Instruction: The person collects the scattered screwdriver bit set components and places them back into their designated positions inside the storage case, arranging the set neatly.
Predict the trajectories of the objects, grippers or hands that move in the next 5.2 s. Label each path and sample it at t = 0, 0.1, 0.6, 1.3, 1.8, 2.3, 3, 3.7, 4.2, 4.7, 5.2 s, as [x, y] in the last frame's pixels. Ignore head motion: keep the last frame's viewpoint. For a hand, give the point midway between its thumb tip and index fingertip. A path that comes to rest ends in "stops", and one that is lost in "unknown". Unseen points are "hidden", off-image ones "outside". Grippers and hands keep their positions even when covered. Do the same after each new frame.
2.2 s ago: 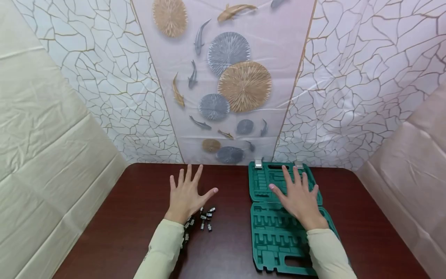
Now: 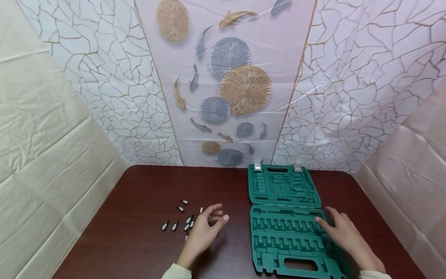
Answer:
green plastic tool case: [288, 215] [288, 215] [288, 215] [288, 214] [288, 214] [284, 215] [274, 215] [264, 215] [259, 214] stops
left hand: [230, 209] [234, 212] [247, 230] [257, 240] [258, 241] [253, 242] [242, 242] [232, 240] [226, 240] [222, 240] [222, 240]
right hand: [324, 210] [324, 211] [327, 218] [332, 225] [332, 225] [328, 225] [317, 223] [307, 222] [301, 221] [298, 221] [299, 224]

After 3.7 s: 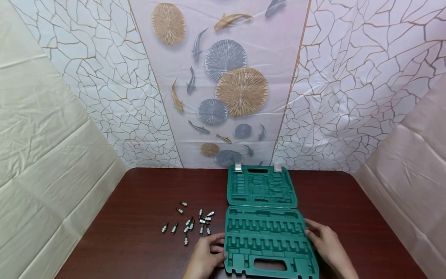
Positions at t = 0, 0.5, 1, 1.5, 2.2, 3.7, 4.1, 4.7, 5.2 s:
green plastic tool case: [263, 216] [258, 216] stops
silver and black bit socket: [210, 214] [210, 214] [210, 214] [210, 214] [210, 214] [212, 213] [213, 213] [212, 203] [213, 204]
left hand: [231, 242] [225, 242] [221, 242] [221, 241] [221, 234] [220, 211] [220, 211] [219, 203] [220, 203]
right hand: [306, 223] [301, 222] [297, 222] [298, 225] [300, 232] [301, 236] stops

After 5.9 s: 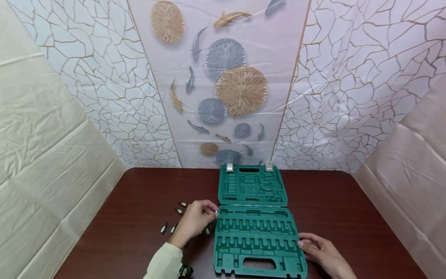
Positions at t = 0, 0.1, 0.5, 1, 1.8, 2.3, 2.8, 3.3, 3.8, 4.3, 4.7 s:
silver and black bit socket: [216, 213] [217, 215] [220, 219] [224, 222] stops
left hand: [222, 212] [222, 213] [225, 216] [230, 218] [233, 218] [233, 219] [232, 219] [231, 219] [232, 219] [232, 219] [230, 212]

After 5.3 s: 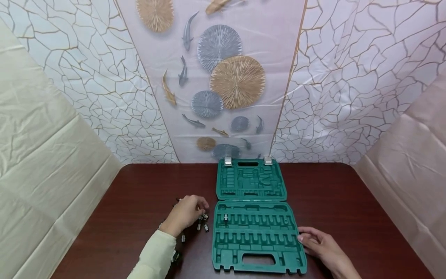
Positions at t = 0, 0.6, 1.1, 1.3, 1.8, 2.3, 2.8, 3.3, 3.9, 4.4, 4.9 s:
silver and black bit socket: [205, 216] [205, 216] [206, 217] [206, 215] [206, 215] [207, 212] [207, 205] [209, 203] [218, 208] [222, 213] [230, 215]
left hand: [211, 209] [213, 215] [213, 215] [212, 214] [212, 214] [212, 211] [214, 204] [216, 202] [225, 206] [229, 214] [237, 218]

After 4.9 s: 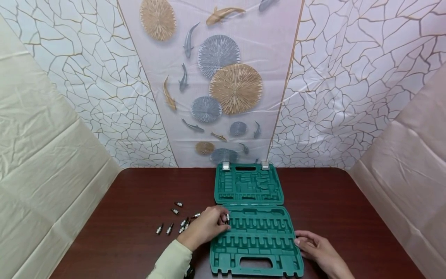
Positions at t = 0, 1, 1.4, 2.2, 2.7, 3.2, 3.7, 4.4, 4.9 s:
left hand: [235, 221] [237, 221] [237, 224] [236, 225] [233, 221] [220, 212] [208, 206] [202, 215] [202, 214]

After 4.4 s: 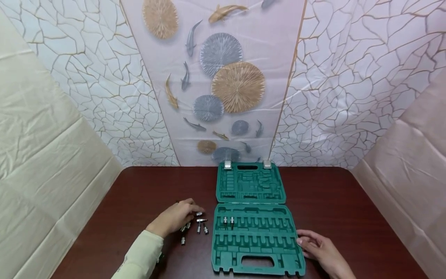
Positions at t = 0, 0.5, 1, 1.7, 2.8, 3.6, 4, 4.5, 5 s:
silver and black bit socket: [198, 213] [198, 212] [199, 213] [198, 215] [197, 215] [200, 210] [208, 209] [218, 211] [225, 213]
left hand: [204, 213] [204, 213] [204, 213] [205, 214] [201, 216] [204, 211] [215, 210] [225, 211] [231, 213]

